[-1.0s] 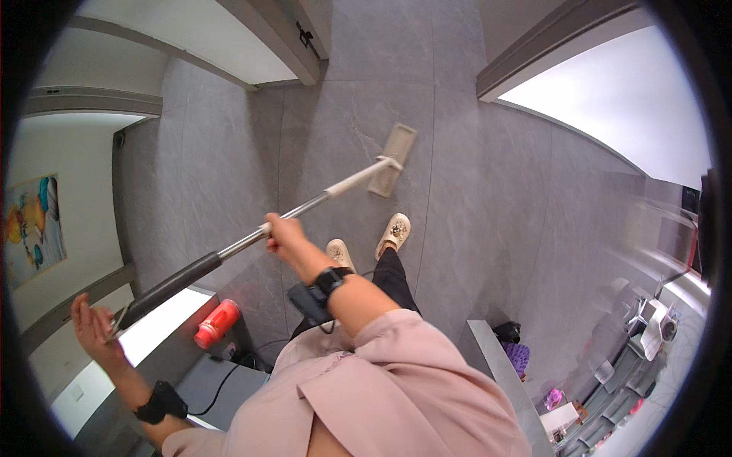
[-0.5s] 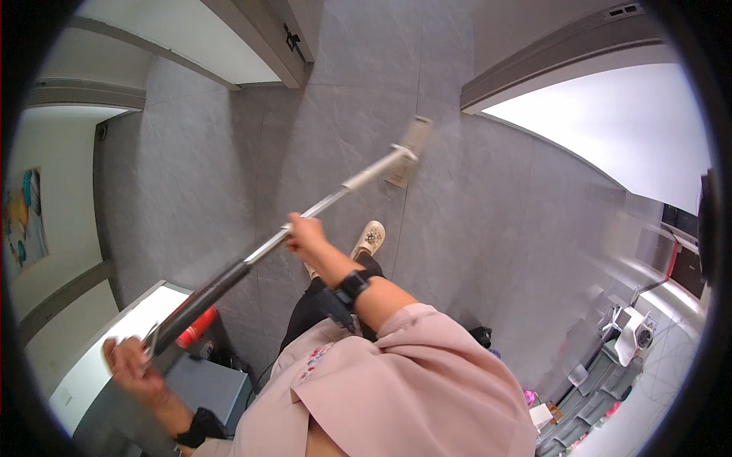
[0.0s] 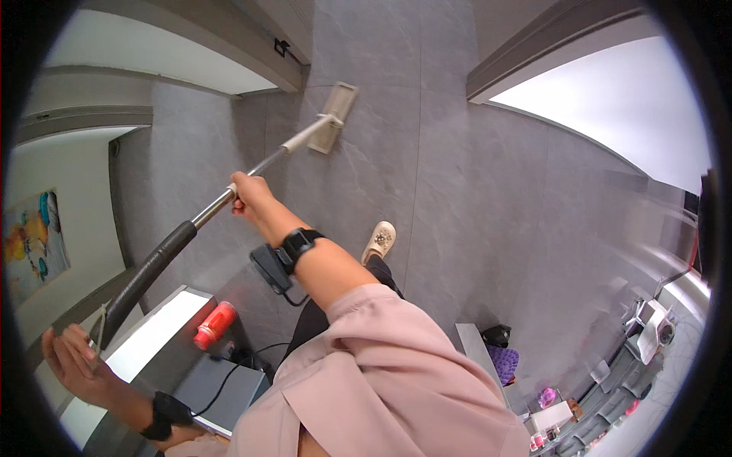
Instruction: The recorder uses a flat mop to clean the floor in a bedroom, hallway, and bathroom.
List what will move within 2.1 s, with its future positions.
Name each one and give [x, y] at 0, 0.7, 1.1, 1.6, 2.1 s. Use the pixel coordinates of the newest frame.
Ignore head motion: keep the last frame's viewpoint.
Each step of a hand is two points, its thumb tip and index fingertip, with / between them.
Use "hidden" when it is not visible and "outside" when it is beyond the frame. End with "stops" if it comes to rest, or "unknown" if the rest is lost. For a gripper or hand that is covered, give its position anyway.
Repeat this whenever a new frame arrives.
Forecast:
flat mop with long metal handle: [225, 197] [333, 212] [386, 199] [291, 237] [194, 214]
left hand: [64, 348]/[58, 327] [146, 349]/[141, 334] [141, 325]/[139, 296] [142, 349]/[132, 336] [84, 326]/[76, 315]
right hand: [233, 179]/[233, 189] [345, 186]/[343, 194] [380, 167]/[378, 177] [314, 200]/[316, 210] [219, 189]/[224, 197]

